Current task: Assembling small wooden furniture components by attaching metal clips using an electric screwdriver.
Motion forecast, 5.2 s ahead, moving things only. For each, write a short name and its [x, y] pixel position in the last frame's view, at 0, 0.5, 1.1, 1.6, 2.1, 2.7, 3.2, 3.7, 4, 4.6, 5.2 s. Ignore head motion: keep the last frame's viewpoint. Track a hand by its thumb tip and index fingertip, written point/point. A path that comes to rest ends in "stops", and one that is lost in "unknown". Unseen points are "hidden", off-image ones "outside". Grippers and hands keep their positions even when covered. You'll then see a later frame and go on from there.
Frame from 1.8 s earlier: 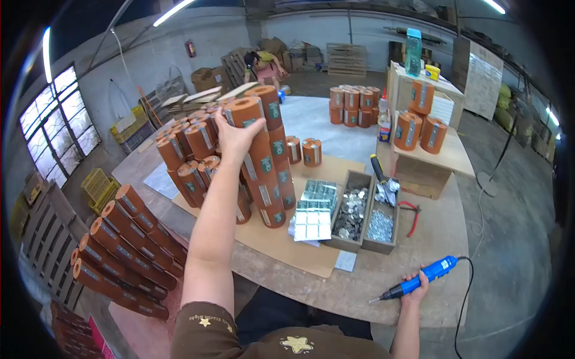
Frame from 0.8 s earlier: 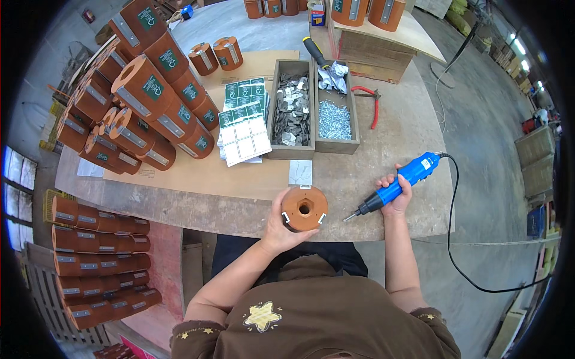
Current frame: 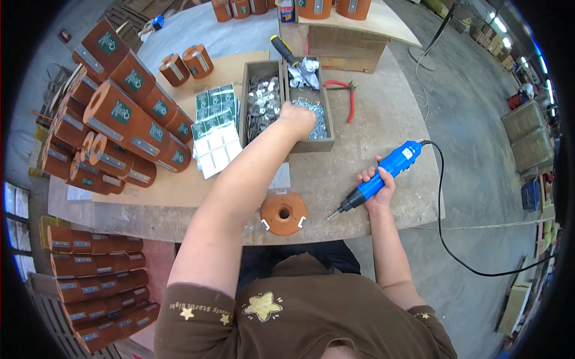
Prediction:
blue electric screwdriver: [384, 176] [383, 178] [384, 178] [408, 209] [413, 238] [424, 224] [445, 229] [435, 228] [419, 225] [379, 217] [359, 231]
small silver screw: hidden hidden hidden [283, 230] [284, 244] [305, 241] [333, 240] [320, 243] [297, 246] [261, 234] [245, 238]
left hand: [308, 122]/[312, 121] [305, 126]/[308, 127] [257, 171]/[258, 166] [273, 230]/[281, 227] [281, 236]/[287, 237] [299, 181]/[300, 158] [263, 141]/[263, 134] [274, 210]/[274, 201] [274, 219]/[270, 208] [273, 225]/[271, 215] [273, 226]/[270, 217]

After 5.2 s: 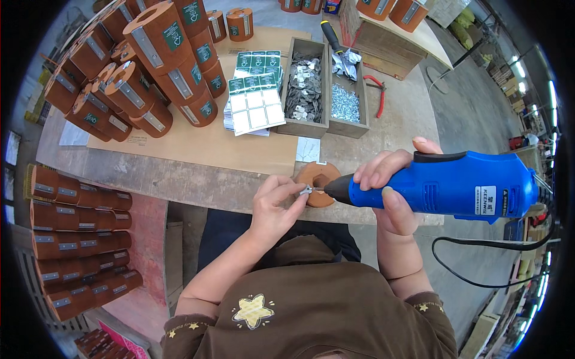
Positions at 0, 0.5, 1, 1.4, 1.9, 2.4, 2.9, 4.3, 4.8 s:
blue electric screwdriver: [436, 187] [434, 168] [431, 154] [423, 142] [419, 143] [413, 145] [441, 181] [400, 175] [399, 176]
small metal clip: [306, 190] [305, 189] [302, 194] [300, 194] [297, 194] [294, 194] [306, 189] [299, 177] [299, 177]
left hand: [302, 196]/[302, 186] [303, 194]/[303, 184] [311, 194]/[308, 183] [311, 190]/[312, 184] [313, 193]/[311, 183] [312, 193]/[310, 185] [302, 194]/[306, 182] [334, 175]/[343, 123] [333, 110]/[339, 105]
right hand: [385, 194]/[421, 131] [350, 180]/[385, 118] [330, 180]/[352, 116] [332, 168]/[353, 115] [321, 168]/[344, 120] [316, 178]/[340, 117] [435, 181]/[443, 147] [400, 171]/[397, 159] [405, 169]/[400, 155]

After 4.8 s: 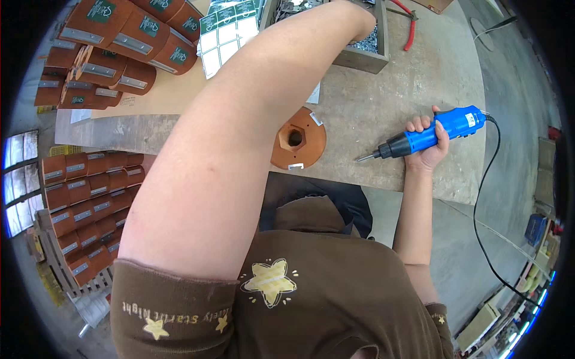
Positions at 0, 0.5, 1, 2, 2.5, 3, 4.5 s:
blue electric screwdriver: [431, 134] [435, 135] [462, 154] [472, 224] [470, 252] [479, 253] [483, 226]
small silver screw: hidden hidden hidden [317, 207] [313, 226] [341, 240] [332, 215]
left hand: [346, 39]/[355, 34] [360, 29]/[366, 24] [294, 202]/[302, 197] [305, 202]/[319, 209] [316, 211]/[321, 220] [336, 231]/[345, 224] [294, 175]/[292, 163]
right hand: [439, 126]/[435, 106] [438, 128]/[436, 109] [494, 154]/[486, 106] [498, 250]/[525, 165] [474, 281]/[532, 188] [489, 289]/[545, 209] [508, 254]/[534, 178]

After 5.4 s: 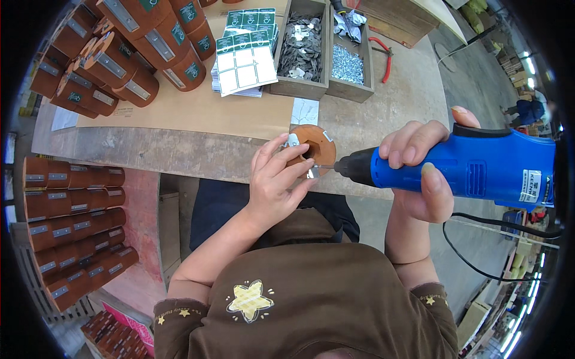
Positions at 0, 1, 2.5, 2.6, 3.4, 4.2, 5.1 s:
blue electric screwdriver: [449, 167] [444, 172] [450, 134] [449, 134] [472, 154] [457, 149] [446, 156]
small metal clip: [293, 140] [293, 140] [293, 140] [293, 140] [293, 140] [293, 140] [311, 147]
small metal clip: [312, 171] hidden [314, 172] [314, 172] [313, 170] [309, 173] [299, 162]
left hand: [308, 180]/[306, 164] [322, 179]/[317, 167] [315, 178]/[309, 165] [316, 178]/[309, 165] [311, 177]/[310, 165] [302, 178]/[307, 164] [303, 182]/[310, 164]
right hand: [434, 172]/[463, 96] [391, 174]/[435, 93] [351, 153]/[367, 110] [349, 153]/[367, 107] [454, 157]/[468, 108] [452, 147]/[456, 112] [440, 152]/[443, 126]

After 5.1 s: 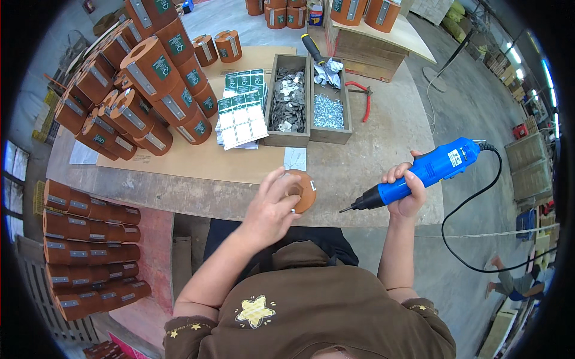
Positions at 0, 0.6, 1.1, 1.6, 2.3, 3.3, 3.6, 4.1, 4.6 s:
blue electric screwdriver: [419, 175] [393, 172] [376, 171] [378, 170] [386, 179] [433, 194] [431, 192] [441, 206] [450, 224]
small metal clip: [296, 186] [305, 189] hidden hidden [314, 180] stops
small metal clip: [288, 198] [283, 193] hidden hidden [288, 179] stops
small silver screw: hidden hidden hidden hidden hidden [330, 223] [331, 227] [335, 241] [337, 246]
left hand: [294, 216]/[297, 200] [276, 217]/[290, 206] [305, 121]/[311, 108] [306, 110]/[309, 110] [321, 109]/[322, 108] [324, 228]/[327, 226] [326, 229]/[328, 232] [330, 241]/[329, 244] [331, 244]/[331, 247]
right hand: [410, 173]/[414, 149] [391, 168]/[391, 156] [372, 167]/[369, 155] [373, 166]/[370, 156] [387, 177]/[384, 164] [437, 197]/[440, 158] [435, 199]/[438, 159] [437, 226]/[447, 173] [429, 254]/[453, 202]

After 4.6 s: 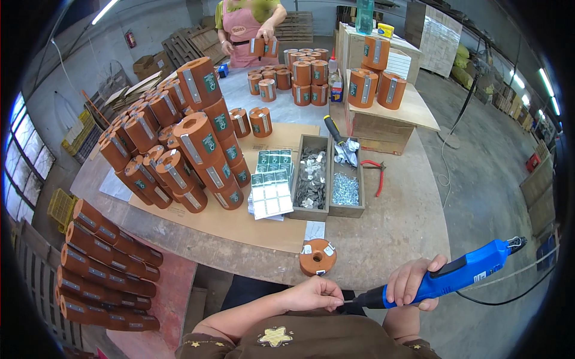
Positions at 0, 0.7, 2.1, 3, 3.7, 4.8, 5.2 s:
blue electric screwdriver: [436, 279] [433, 272] [434, 293] [442, 285] [447, 276] [470, 290] [454, 279]
small silver screw: [344, 302] [341, 289] [347, 292] [353, 293] [355, 289] hidden hidden
left hand: [340, 303]/[341, 305] [337, 292]/[341, 290] [339, 293]/[343, 293] [345, 293]/[343, 298] [312, 194]/[313, 191] [309, 199]/[309, 194] [293, 250]/[294, 248]
right hand: [419, 305]/[437, 261] [442, 283]/[455, 233] [435, 318]/[472, 260] [442, 299]/[464, 250] [458, 286]/[471, 244] [444, 307]/[465, 262] [417, 297]/[443, 251]

